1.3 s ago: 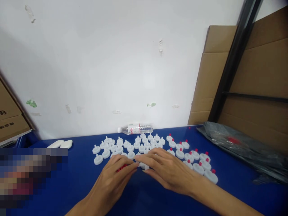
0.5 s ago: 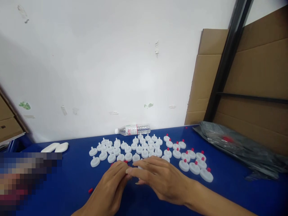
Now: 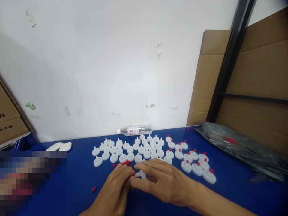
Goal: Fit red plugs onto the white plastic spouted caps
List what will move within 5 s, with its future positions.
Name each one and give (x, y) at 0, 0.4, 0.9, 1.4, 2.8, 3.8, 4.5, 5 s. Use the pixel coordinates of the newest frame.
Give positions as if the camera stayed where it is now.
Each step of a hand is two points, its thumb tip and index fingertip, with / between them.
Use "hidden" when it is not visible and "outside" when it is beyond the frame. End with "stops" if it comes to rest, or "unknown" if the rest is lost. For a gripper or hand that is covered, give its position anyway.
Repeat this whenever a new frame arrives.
white spouted cap: (141, 175) (154, 146) (165, 145) (167, 147) stops
white spouted cap: hidden hidden hidden hidden (145, 168) (141, 173) (165, 136) hidden
small red plug: (133, 175) (150, 144) (161, 139) hidden (168, 142) stops
small red plug: hidden hidden hidden hidden hidden (135, 171) (165, 132) hidden
left hand: (131, 176)/(136, 182) (130, 167)/(133, 162) (129, 167)/(134, 167) (131, 169)/(134, 169) (134, 173)/(140, 171) (136, 173)/(136, 181) (131, 172)/(133, 173) (131, 169)/(134, 169)
right hand: (146, 175)/(132, 180) (157, 151)/(150, 149) (162, 141)/(164, 146) (162, 142)/(170, 150) (145, 174)/(141, 172) (141, 177)/(143, 183) (165, 135)/(161, 137) (160, 139)/(156, 136)

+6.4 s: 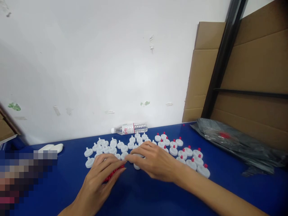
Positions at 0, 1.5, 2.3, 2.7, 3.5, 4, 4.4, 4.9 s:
white spouted cap: (137, 164) (132, 175) (151, 139) (150, 139) (152, 139) (152, 138) hidden hidden
small red plug: hidden (124, 175) (151, 132) hidden hidden hidden hidden hidden
left hand: (122, 169)/(128, 164) (124, 177)/(128, 182) (122, 173)/(126, 174) (120, 171)/(126, 174) (117, 169)/(128, 167) (117, 170)/(128, 167) stops
right hand: (141, 159)/(127, 157) (130, 176)/(123, 179) (150, 142)/(148, 134) (150, 143)/(149, 135) (152, 140)/(148, 136) (152, 141)/(149, 140) (152, 142)/(149, 140) (152, 141)/(152, 147)

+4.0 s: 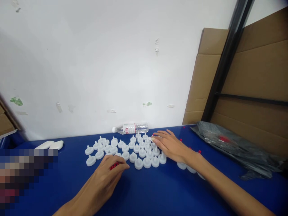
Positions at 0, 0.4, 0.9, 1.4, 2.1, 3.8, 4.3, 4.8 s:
white spouted cap: hidden hidden (153, 145) (152, 142) (152, 138) (138, 174) (137, 174) (135, 175)
left hand: (119, 169)/(131, 166) (119, 168)/(131, 168) (119, 169)/(131, 168) (119, 169)/(131, 167) (118, 168)/(130, 167) (126, 173)/(130, 173) unknown
right hand: (154, 141)/(151, 140) (154, 142)/(150, 141) (154, 141)/(153, 147) (154, 142)/(159, 150) (154, 139)/(159, 150) (135, 180)/(131, 173) unknown

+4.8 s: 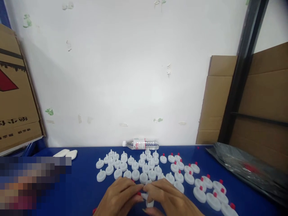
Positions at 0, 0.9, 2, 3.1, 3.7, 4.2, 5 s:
white spouted cap: (149, 200) (163, 161) (166, 169) stops
white spouted cap: hidden (169, 179) (170, 179) (164, 170) (154, 214) (151, 204) (154, 215)
small red plug: (140, 194) (164, 157) hidden hidden (166, 164) stops
left hand: (141, 198)/(145, 189) (132, 185)/(136, 187) (134, 188)/(137, 186) (133, 188)/(138, 193) (135, 190)/(144, 188) (135, 189)/(143, 190) (117, 166)/(118, 173)

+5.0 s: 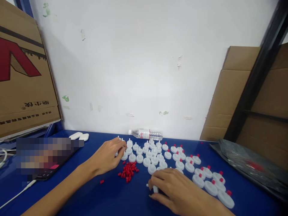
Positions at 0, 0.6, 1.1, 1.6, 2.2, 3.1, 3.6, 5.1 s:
white spouted cap: (154, 188) (155, 187) (152, 180) (154, 176) (154, 179) (150, 180) (176, 148) (170, 162)
small red plug: hidden hidden hidden hidden (145, 176) (143, 179) (170, 146) (171, 157)
left hand: (124, 147)/(125, 153) (106, 173)/(109, 175) (137, 166)/(145, 167) (144, 173)/(148, 174) (143, 176)/(144, 186) (144, 176)/(140, 190) (125, 160)/(116, 167) (131, 164)/(127, 174)
right hand: (153, 198)/(150, 192) (154, 196)/(151, 192) (154, 189)/(146, 176) (154, 183)/(148, 171) (154, 183)/(148, 179) (155, 181)/(146, 184) (173, 147)/(170, 147) (177, 167)/(177, 168)

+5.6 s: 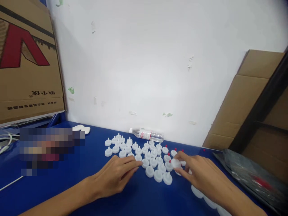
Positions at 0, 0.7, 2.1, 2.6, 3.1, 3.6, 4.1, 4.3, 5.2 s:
white spouted cap: (176, 164) (156, 177) (170, 168) (184, 191) (182, 183) stops
white spouted cap: (167, 178) (167, 178) (167, 178) (167, 178) (168, 176) (156, 177) (152, 181) (151, 181) (149, 187)
small red plug: hidden (146, 176) (164, 168) (183, 182) (183, 180) (183, 179) stops
small red plug: hidden hidden hidden (131, 164) (139, 168) hidden hidden hidden (141, 182)
left hand: (136, 168)/(145, 166) (141, 178)/(149, 173) (136, 175)/(138, 174) (134, 172)/(136, 176) (138, 170)/(144, 169) (142, 177)/(145, 177) (145, 186)/(149, 186) (145, 186)/(148, 186) (138, 179)/(146, 187)
right hand: (177, 167)/(175, 160) (155, 182)/(150, 169) (166, 168)/(164, 166) (183, 185)/(184, 187) (171, 171)/(170, 173) (157, 181)/(149, 177) (154, 184)/(144, 178) (152, 185)/(142, 177) (148, 194)/(142, 167)

